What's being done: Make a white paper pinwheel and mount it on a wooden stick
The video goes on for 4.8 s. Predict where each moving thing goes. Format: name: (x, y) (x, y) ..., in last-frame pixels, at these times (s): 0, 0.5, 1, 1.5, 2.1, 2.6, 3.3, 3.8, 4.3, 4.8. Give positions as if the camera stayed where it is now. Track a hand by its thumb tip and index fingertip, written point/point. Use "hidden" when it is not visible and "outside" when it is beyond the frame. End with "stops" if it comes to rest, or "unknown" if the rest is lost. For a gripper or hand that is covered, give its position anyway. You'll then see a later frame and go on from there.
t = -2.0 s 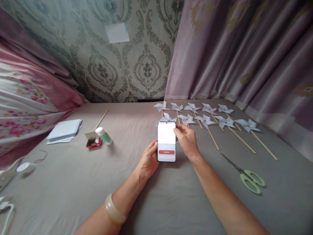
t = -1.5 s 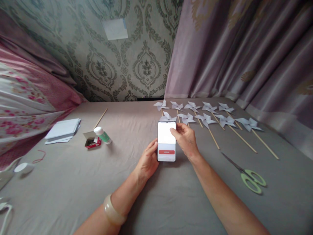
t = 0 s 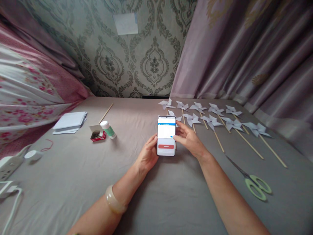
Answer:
smartphone: (166, 136) (166, 136) (166, 136) (163, 133) (159, 131) stops
left hand: (160, 137)/(162, 133) (160, 137)/(162, 133) (160, 137)/(162, 133) (158, 134)/(159, 131) (153, 132)/(155, 129) stops
right hand: (173, 137)/(171, 121) (172, 136)/(171, 121) (173, 136)/(170, 121) (169, 138)/(164, 127) (162, 142)/(161, 134) stops

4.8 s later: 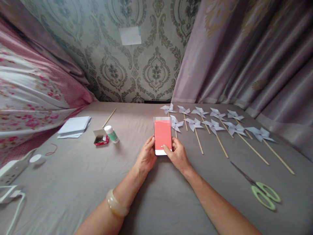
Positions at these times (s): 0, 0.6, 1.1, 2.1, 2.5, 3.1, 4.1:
right hand: (163, 146)/(165, 140) (163, 146)/(165, 140) (163, 146)/(165, 141) (167, 153)/(160, 138) (166, 151)/(160, 139) (168, 150)/(161, 140) (161, 146)/(165, 141)

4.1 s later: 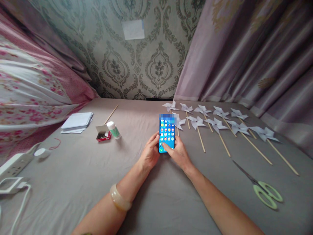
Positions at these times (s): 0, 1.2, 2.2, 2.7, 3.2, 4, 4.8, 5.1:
smartphone: (167, 134) (173, 139) (168, 135) (169, 135) (168, 136) (173, 139) (176, 141) (176, 141)
left hand: (161, 135)/(162, 132) (167, 139)/(169, 136) (162, 135)/(164, 132) (163, 136)/(164, 133) (163, 136)/(164, 133) (167, 139)/(169, 136) (170, 140)/(170, 138) (170, 141)/(171, 138)
right hand: (162, 143)/(166, 138) (180, 131)/(178, 125) (173, 141)/(169, 128) (168, 140)/(171, 128) (173, 141)/(171, 128) (181, 130)/(181, 123) (183, 130)/(183, 124) (182, 130)/(184, 124)

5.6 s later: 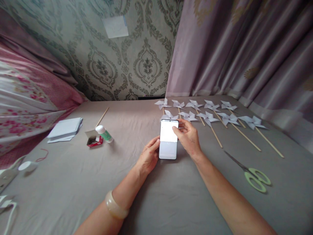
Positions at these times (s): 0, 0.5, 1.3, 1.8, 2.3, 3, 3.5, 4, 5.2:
right hand: (172, 127)/(175, 121) (174, 127)/(175, 121) (170, 137)/(170, 117) (169, 136)/(170, 117) (171, 136)/(169, 117) (171, 136)/(169, 117) (172, 136)/(169, 116) (172, 136)/(170, 117) (171, 130)/(169, 117)

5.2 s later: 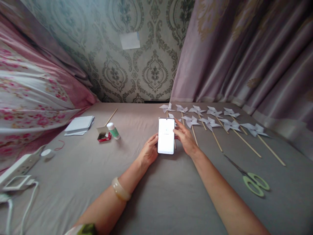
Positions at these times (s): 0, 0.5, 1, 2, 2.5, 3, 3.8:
smartphone: (166, 136) (162, 134) (166, 137) (171, 139) (171, 139) (175, 141) (174, 141)
left hand: (161, 136)/(163, 133) (157, 134)/(158, 131) (161, 136)/(162, 133) (165, 138)/(166, 135) (166, 139)/(166, 135) (168, 141)/(169, 138) (168, 141)/(168, 138)
right hand: (173, 130)/(172, 119) (168, 134)/(162, 130) (172, 140)/(167, 135) (178, 141)/(174, 133) (178, 141)/(175, 134) (175, 144)/(176, 138) (180, 142)/(176, 138)

